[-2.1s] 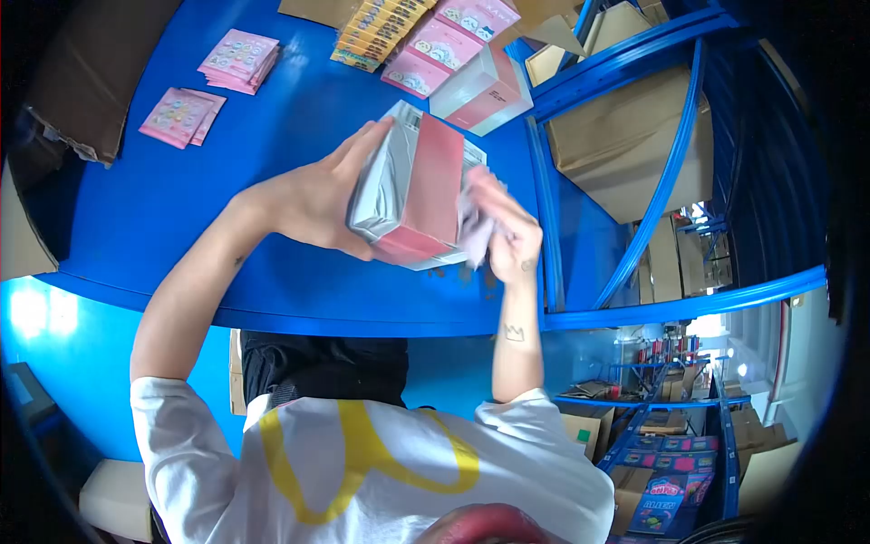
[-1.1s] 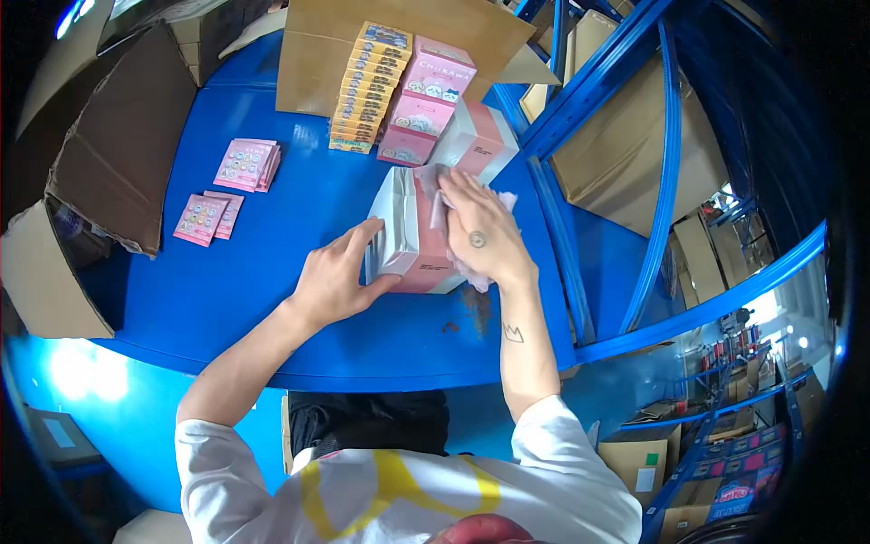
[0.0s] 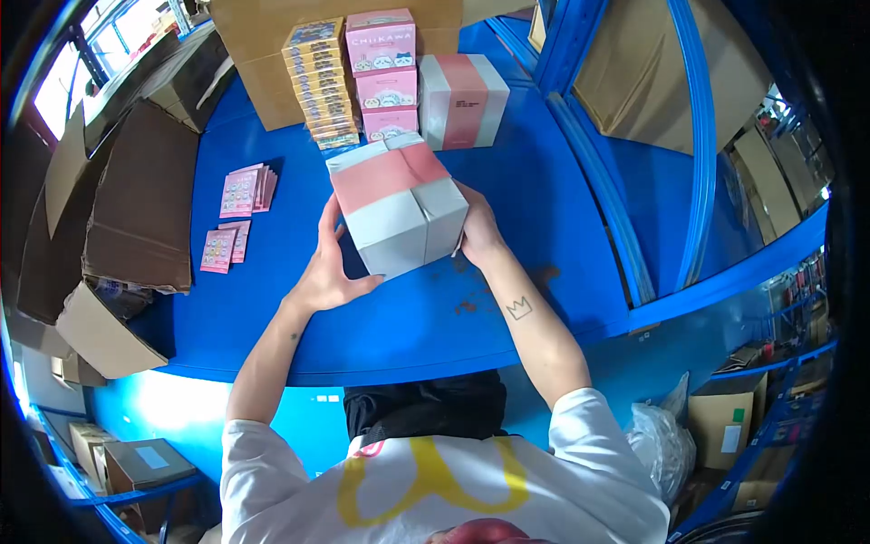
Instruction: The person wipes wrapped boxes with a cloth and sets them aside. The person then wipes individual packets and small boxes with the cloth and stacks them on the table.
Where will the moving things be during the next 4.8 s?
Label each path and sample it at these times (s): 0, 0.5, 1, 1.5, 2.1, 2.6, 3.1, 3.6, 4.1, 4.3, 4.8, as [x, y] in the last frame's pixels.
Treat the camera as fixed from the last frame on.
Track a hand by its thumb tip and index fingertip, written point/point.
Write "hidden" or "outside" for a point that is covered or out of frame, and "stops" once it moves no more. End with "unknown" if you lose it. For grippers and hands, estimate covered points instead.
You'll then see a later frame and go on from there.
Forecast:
white box with pink stripe: [398, 204] [397, 207] [397, 219] [380, 223] [386, 216] [428, 117] [458, 37] [467, 34] stops
pale lilac cloth: [458, 246] [470, 242] [482, 239] [474, 221] stops
left hand: [376, 277]/[337, 193] [385, 275]/[332, 192] [359, 268]/[341, 228] [362, 268]/[339, 257] [363, 277]/[336, 270] [367, 268]/[358, 254] [365, 273]/[362, 251] [364, 274]/[361, 254] [368, 270]/[369, 251] [364, 269]/[366, 251] [361, 273]/[362, 260]
right hand: [444, 185]/[426, 176] [458, 182]/[439, 167] [471, 215]/[462, 196] [401, 277]/[425, 208] [391, 256]/[425, 219] [455, 185]/[499, 142] [480, 55]/[499, 37] [487, 48]/[499, 33] [481, 52]/[491, 45] [493, 56]/[515, 48] unknown

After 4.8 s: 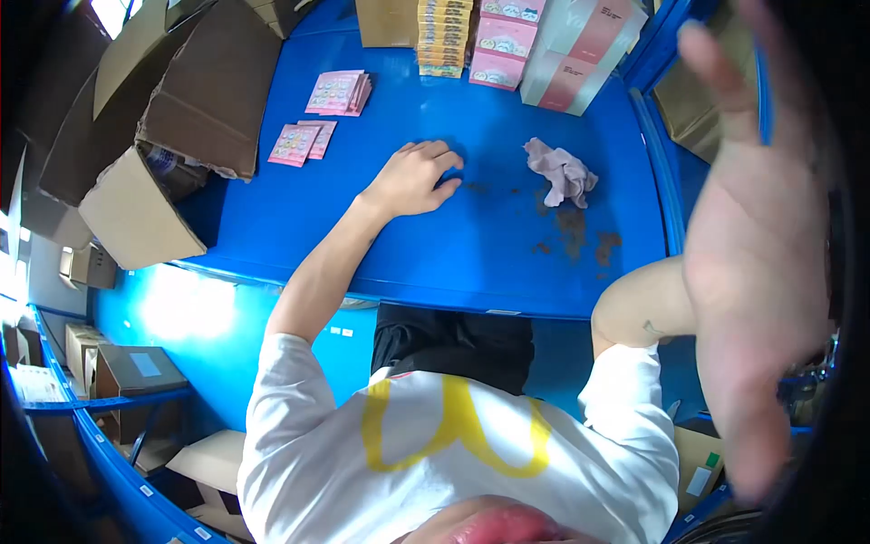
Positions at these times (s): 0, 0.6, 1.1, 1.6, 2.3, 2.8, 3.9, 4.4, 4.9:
pale lilac cloth: [560, 173] [560, 173] [560, 173] [560, 173] [560, 173] [560, 173] [545, 165] [444, 101] [436, 128]
pink cartoon packet: [292, 144] [292, 144] [292, 144] [292, 144] [292, 144] [289, 140] [423, 124] [442, 139] [434, 152]
left hand: [452, 192]/[456, 180] [435, 173]/[440, 160] [436, 174]/[442, 161] [436, 177]/[443, 167] [358, 143]/[354, 123] [317, 147]/[299, 147] [430, 120]/[427, 116] [427, 104]/[461, 103] [415, 114]/[451, 115]

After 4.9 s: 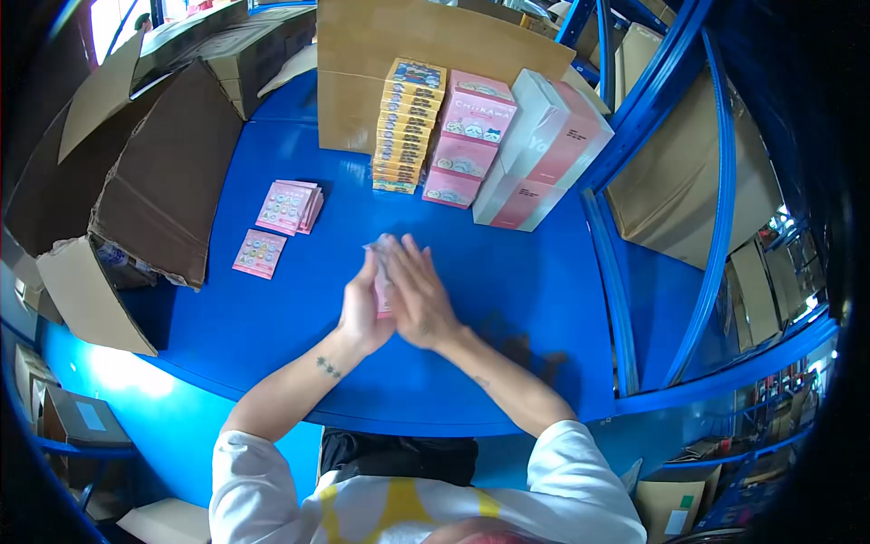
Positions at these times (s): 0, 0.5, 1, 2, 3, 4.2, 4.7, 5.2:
pale lilac cloth: [386, 258] [393, 250] [386, 264] [459, 257] [436, 286] [456, 292] stops
pink cartoon packet: [383, 292] [381, 280] [379, 287] [402, 283] [422, 282] [348, 160] [333, 162] [333, 162]
left hand: [366, 250]/[403, 250] [353, 244]/[396, 241] [358, 244]/[402, 244] [390, 257]/[408, 259] [395, 273]/[438, 259] [360, 161]/[340, 158] [347, 147]/[318, 137] [313, 203]/[283, 189]
right hand: [387, 289]/[383, 250] [403, 282]/[391, 246] [385, 310]/[380, 266] [486, 239]/[471, 223] [401, 317]/[387, 309] [403, 316]/[406, 313] stops

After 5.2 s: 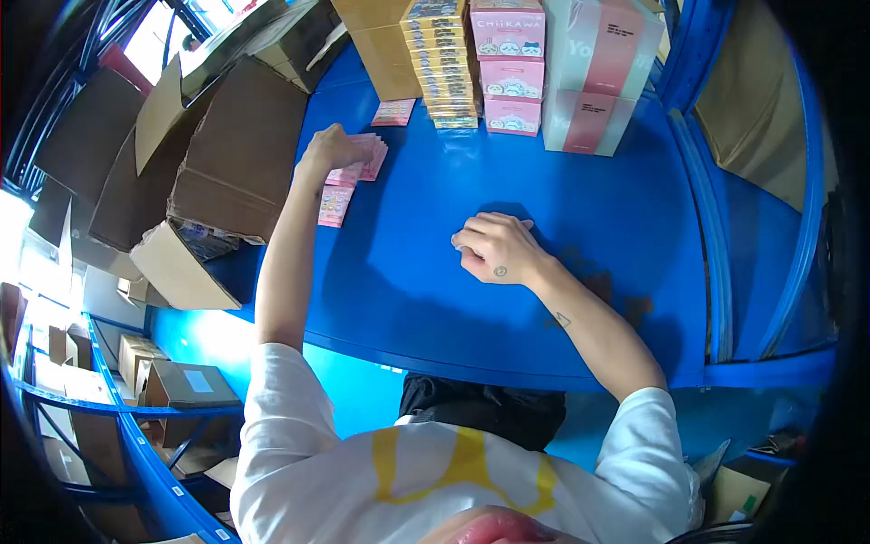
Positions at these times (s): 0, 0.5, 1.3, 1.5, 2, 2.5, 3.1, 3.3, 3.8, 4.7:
pale lilac cloth: [523, 224] [514, 185] [472, 183] [469, 185] [459, 190] [440, 194] [464, 182] [425, 214] [453, 185] [444, 184]
pink cartoon packet: [352, 156] [463, 199] [438, 220] [473, 200] [422, 232] [430, 224] [424, 224] [413, 193] [414, 228] [448, 176]
left hand: [372, 152]/[344, 145] [446, 186]/[464, 181] [418, 187]/[457, 176] [439, 195]/[482, 187] [419, 191]/[453, 179] [425, 193]/[461, 173] [414, 188]/[448, 176] [399, 178]/[425, 170] [404, 190]/[423, 186] [415, 197]/[438, 180]
right hand: [465, 247]/[459, 246] [517, 184]/[525, 165] [474, 228]/[470, 208] [450, 244]/[444, 222] [464, 225]/[460, 201] [443, 258]/[429, 234] [461, 232]/[455, 208] [438, 272]/[424, 257] [462, 231]/[456, 212] [461, 234]/[448, 209]

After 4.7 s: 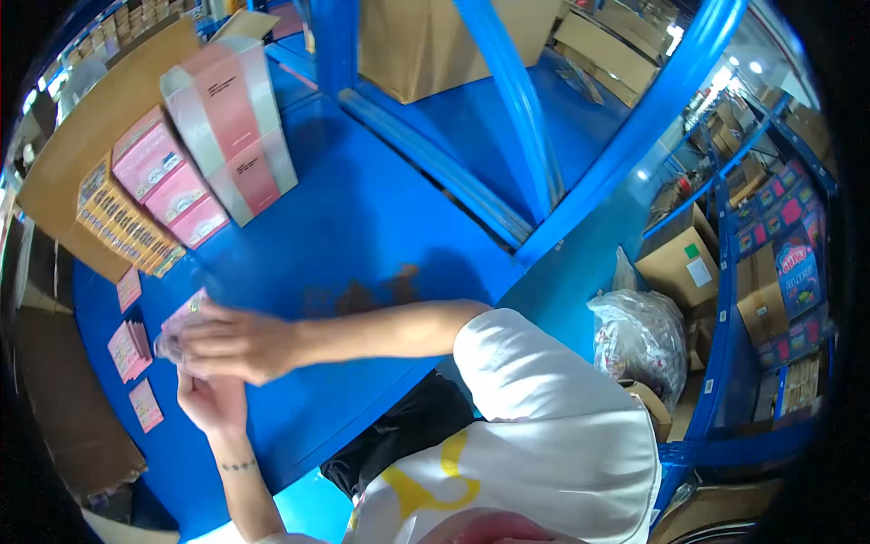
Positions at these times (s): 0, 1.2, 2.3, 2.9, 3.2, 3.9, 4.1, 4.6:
pale lilac cloth: [171, 345] [226, 406] [218, 396] [219, 398] [221, 398] [221, 401] [223, 403] [213, 321]
pink cartoon packet: [186, 321] [126, 287] [135, 284] [134, 285] [134, 285] [128, 290] stops
pink cartoon packet: [125, 351] [125, 351] [125, 351] [125, 351] [125, 351] [125, 351] [126, 353] [146, 369]
left hand: [178, 360]/[182, 332] [121, 266]/[110, 289] [136, 271]/[119, 284] [138, 269]/[119, 282] [146, 272]/[125, 282] [116, 325]/[96, 329] [137, 342]/[113, 348] [148, 365]/[153, 343]
right hand: [214, 370]/[188, 362] [251, 402]/[232, 412] [241, 405]/[220, 404] [244, 403]/[221, 403] [246, 405]/[224, 406] [248, 400]/[222, 404] [248, 401]/[221, 409] [214, 316]/[198, 285]

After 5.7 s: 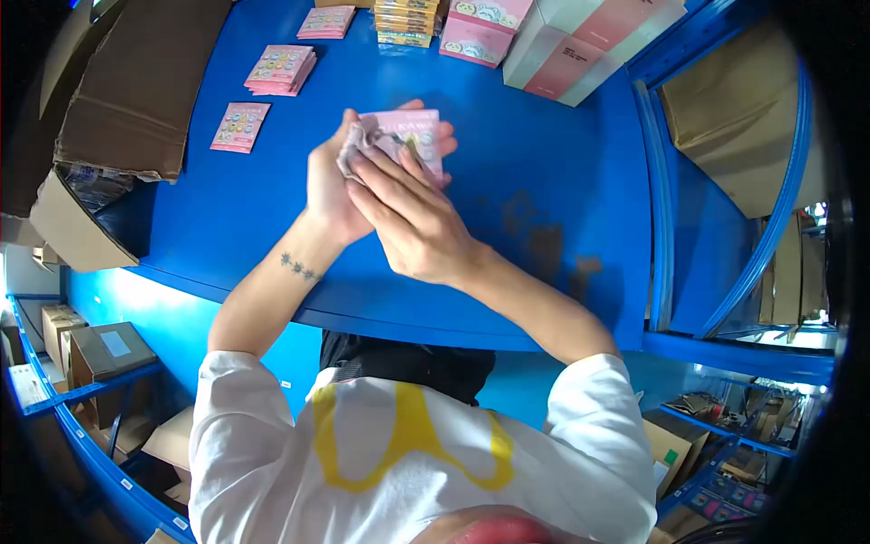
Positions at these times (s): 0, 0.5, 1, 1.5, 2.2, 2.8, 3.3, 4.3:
pale lilac cloth: [362, 150] [473, 117] [378, 121] [438, 87] [422, 130] [411, 141] stops
pink cartoon packet: [405, 143] [392, 147] [426, 135] [435, 161] [493, 198] [347, 15] stops
left hand: [344, 104]/[415, 99] [369, 118]/[397, 131] [359, 119]/[424, 111] [392, 132]/[432, 112] [465, 233]/[474, 183] [357, 1]/[318, 7] [357, 7]/[308, 10] [368, 4]/[313, 7]
right hand: [386, 197]/[360, 174] [487, 106]/[487, 75] [420, 158]/[405, 124] [436, 147]/[435, 107] [430, 171]/[433, 133] [428, 163]/[415, 139] stops

